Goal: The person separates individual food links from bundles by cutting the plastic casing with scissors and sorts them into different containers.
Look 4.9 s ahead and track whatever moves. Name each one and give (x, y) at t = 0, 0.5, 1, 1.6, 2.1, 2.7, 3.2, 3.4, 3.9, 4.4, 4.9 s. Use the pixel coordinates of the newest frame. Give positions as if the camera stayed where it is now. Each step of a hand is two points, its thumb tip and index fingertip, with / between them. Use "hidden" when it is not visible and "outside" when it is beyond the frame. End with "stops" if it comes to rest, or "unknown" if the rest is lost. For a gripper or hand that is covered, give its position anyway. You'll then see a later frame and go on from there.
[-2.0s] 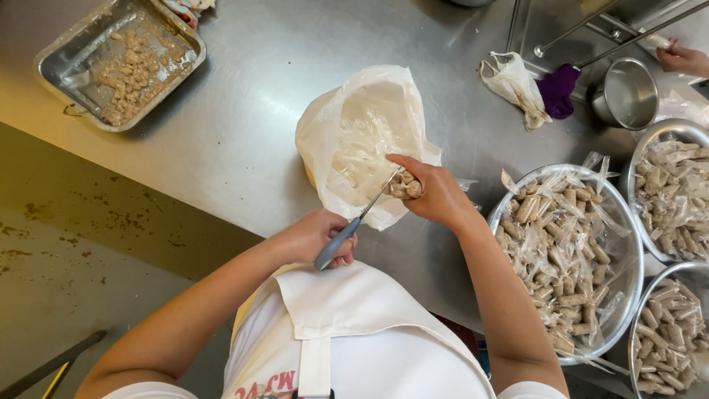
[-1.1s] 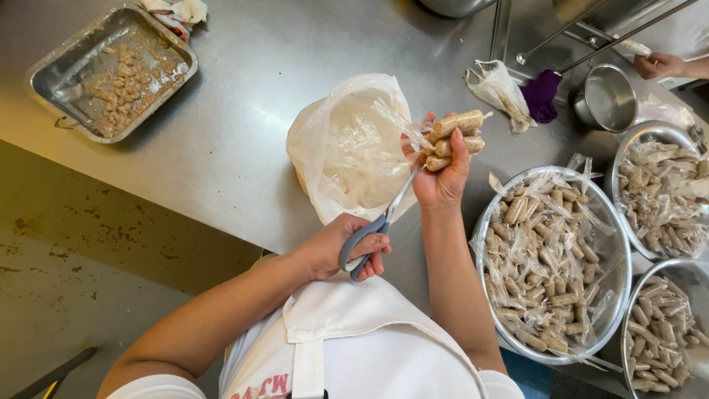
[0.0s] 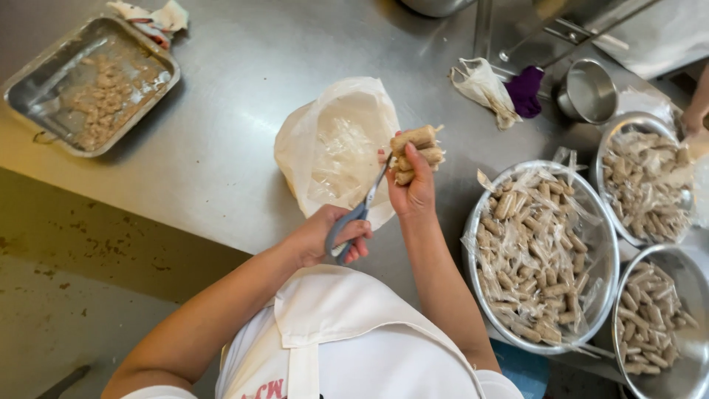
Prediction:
blue-gray handled scissors: (360, 211) (354, 213) (328, 203) (396, 214) (416, 222) (421, 224) (426, 216) (434, 213) (431, 233) (381, 219) (361, 218)
bunch of tan sausage links: (415, 153) (410, 159) (501, 220) hidden hidden hidden hidden hidden hidden hidden hidden
bunch of tan sausage links: hidden hidden hidden hidden hidden hidden (640, 264) (598, 234) (598, 198) (453, 166) (415, 164)
left hand: (369, 224)/(368, 237) (361, 235)/(362, 243) (334, 219)/(338, 229) (400, 230)/(398, 239) (422, 238)/(417, 246) (428, 239)/(421, 247) (433, 232)/(427, 240) (441, 229)/(434, 238) (444, 256)/(437, 240) (384, 246)/(368, 236) (366, 244)/(346, 243)
right hand: (408, 146)/(410, 133) (396, 155)/(407, 152) (516, 220)/(511, 214) (558, 284)/(556, 299) (549, 283)/(557, 270) (560, 287)/(569, 277) (630, 264)/(642, 261) (594, 239)/(608, 236) (580, 212)/(593, 202) (444, 193)/(443, 171) (406, 198)/(405, 172)

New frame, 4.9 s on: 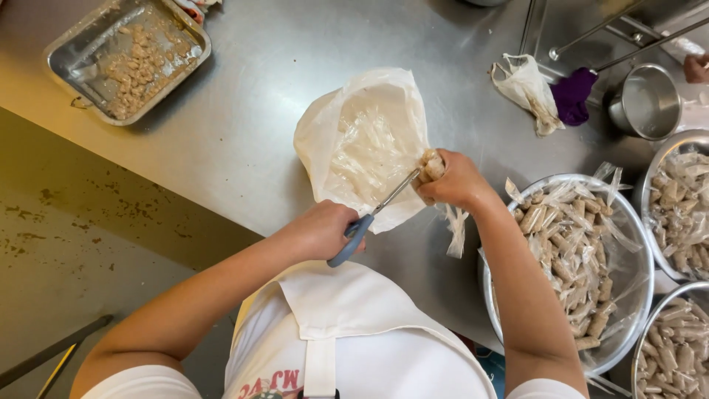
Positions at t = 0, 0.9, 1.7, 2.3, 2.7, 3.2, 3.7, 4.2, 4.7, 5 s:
blue-gray handled scissors: (368, 217) (358, 218) (356, 216) (398, 230) (395, 223) (394, 219) (386, 212) (386, 217) (377, 212) (370, 211)
bunch of tan sausage links: (432, 166) (409, 179) (407, 181) (465, 134) (460, 144) (453, 146) (451, 149) (451, 151) (442, 159) (443, 166)
left hand: (369, 245)/(349, 241) (357, 243)/(348, 246) (357, 242)/(352, 244) (400, 258)/(398, 271) (400, 245)/(396, 258) (399, 246)/(396, 256) (393, 233)/(389, 245) (394, 239)/(390, 251) (384, 234)/(385, 246) (376, 224)/(375, 240)
right hand: (418, 201)/(420, 173) (408, 207)/(409, 185) (406, 203)/(411, 188) (466, 122)/(461, 111) (465, 132)/(461, 121) (457, 133)/(452, 123) (452, 137)/(453, 127) (455, 140)/(456, 131) (441, 149)/(443, 136) (437, 156)/(444, 148)

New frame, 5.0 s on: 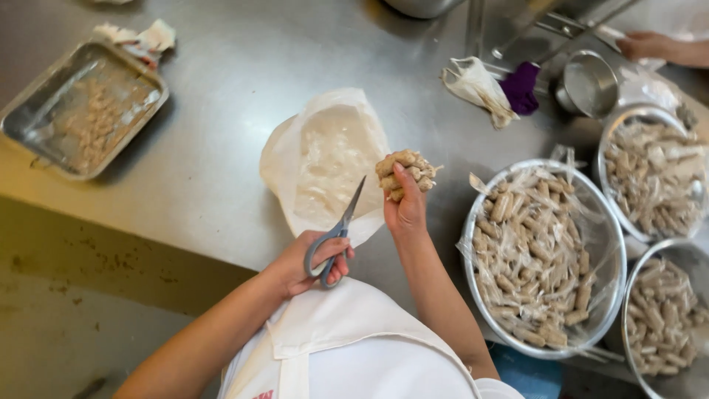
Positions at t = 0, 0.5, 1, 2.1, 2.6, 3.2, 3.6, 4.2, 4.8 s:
blue-gray handled scissors: (340, 228) (326, 195) (341, 150) (298, 58) (293, 63) (315, 88) (295, 70) (264, 98) (338, 159)
container lined with white plastic bag: (325, 165) (325, 165) (325, 165) (325, 153) (330, 164) (339, 162) (333, 166) stops
bunch of tan sausage links: (404, 174) (693, 285) hidden hidden hidden hidden hidden hidden hidden
left hand: (348, 240)/(349, 255) (328, 217)/(330, 226) (346, 178)/(335, 150) (316, 85)/(305, 79) (307, 92)/(297, 67) (324, 116)/(310, 86) (303, 101)/(296, 78) (289, 114)/(280, 102) (355, 174)/(350, 156)
right hand: (396, 165)/(403, 157) outside/(707, 279) (380, 166)/(402, 137) (338, 152)/(339, 120) (330, 180)/(321, 146) (360, 144)/(362, 130) (388, 126)/(402, 104) (495, 281)/(502, 271) (537, 269)/(538, 244)

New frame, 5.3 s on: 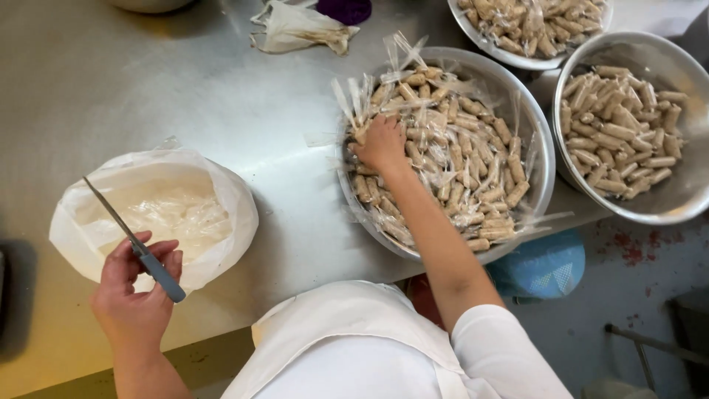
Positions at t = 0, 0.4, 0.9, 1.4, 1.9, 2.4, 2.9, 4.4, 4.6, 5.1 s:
blue-gray handled scissors: (138, 246) (200, 259) (240, 272) (173, 306) (175, 301) (171, 307) (172, 304) (116, 222) (89, 301) (156, 289)
bunch of tan sausage links: (361, 135) (388, 124) (279, 180) (184, 207) (178, 216) (191, 224) (200, 242) (180, 205) (187, 148) (185, 152)
left hand: (175, 253)/(148, 237) (226, 279)/(207, 255) (252, 302)/(240, 287) (189, 331)/(187, 329) (185, 328)/(186, 323) (182, 335)/(185, 330) (182, 329)/(178, 332) (142, 251)/(122, 226) (111, 331)/(129, 311) (178, 309)/(184, 317)
right hand: (351, 148)/(383, 118) (382, 145)/(396, 112) (270, 215)/(265, 173) (195, 239)/(186, 198) (187, 249)/(182, 206) (205, 251)/(197, 218) (220, 267)/(210, 236) (160, 207)/(153, 196) (182, 132)/(178, 131) (177, 141)/(179, 137)

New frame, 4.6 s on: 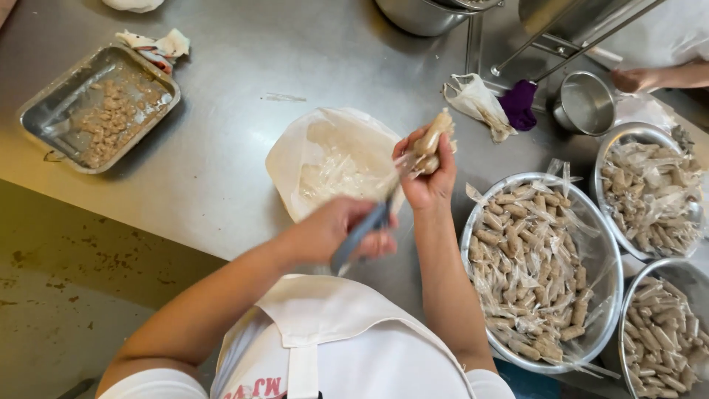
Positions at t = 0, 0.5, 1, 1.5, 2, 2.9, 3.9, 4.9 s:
blue-gray handled scissors: (380, 211) (377, 227) (367, 230) (366, 226) (359, 224) (346, 237) (311, 210) (395, 217)
bunch of tan sausage links: (431, 144) (439, 148) (426, 156) (420, 161) (415, 163) (401, 174) (432, 216) hidden
left hand: (392, 243)/(393, 235) (388, 252)/(380, 260) (368, 256)/(365, 262) (372, 249)/(368, 257) (367, 241)/(364, 252) (349, 260)/(351, 268) (321, 227)/(321, 231) (402, 236)/(399, 238)
right hand: (444, 134)/(433, 129) (448, 139)/(439, 135) (439, 148)/(425, 140) (428, 152)/(417, 146) (421, 155)/(416, 149) (409, 166)/(403, 159) (449, 218)/(437, 200) (553, 272)/(564, 265)

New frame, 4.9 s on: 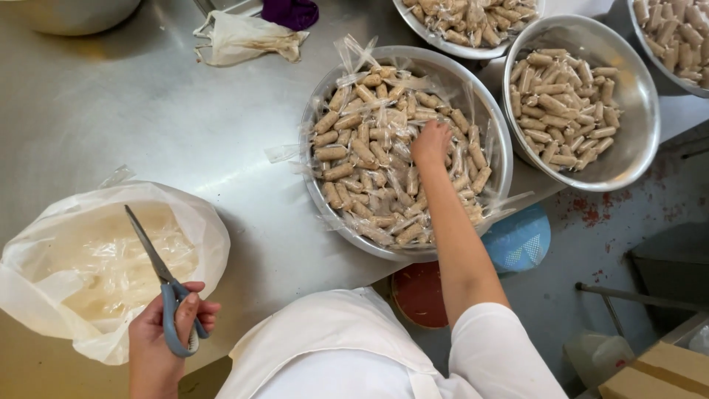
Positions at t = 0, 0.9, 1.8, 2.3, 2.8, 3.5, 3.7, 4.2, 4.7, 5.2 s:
blue-gray handled scissors: (170, 285) (161, 286) (184, 288) (196, 289) (202, 284) (220, 302) (233, 308) (177, 330) (133, 364) (151, 352)
bunch of tan sausage links: hidden hidden (345, 166) (354, 187) (420, 137) (370, 156) (287, 191) (189, 232) (168, 241) (168, 246)
left hand: (192, 295)/(203, 291) (188, 294)/(196, 292) (206, 297)/(212, 293) (218, 300)/(221, 295) (225, 297)/(226, 290) (242, 320)/(237, 305) (241, 341)/(234, 324) (197, 357)/(183, 354) (154, 389)/(161, 390) (167, 379)/(172, 375)
right hand: (426, 143)/(432, 126) (379, 145)/(351, 111) (362, 183)/(353, 156) (373, 200)/(361, 188) (405, 153)/(418, 134) (347, 172)/(353, 153) (278, 218)/(276, 194) (203, 247)/(185, 225) (183, 231)/(160, 226) (182, 243)/(150, 235)

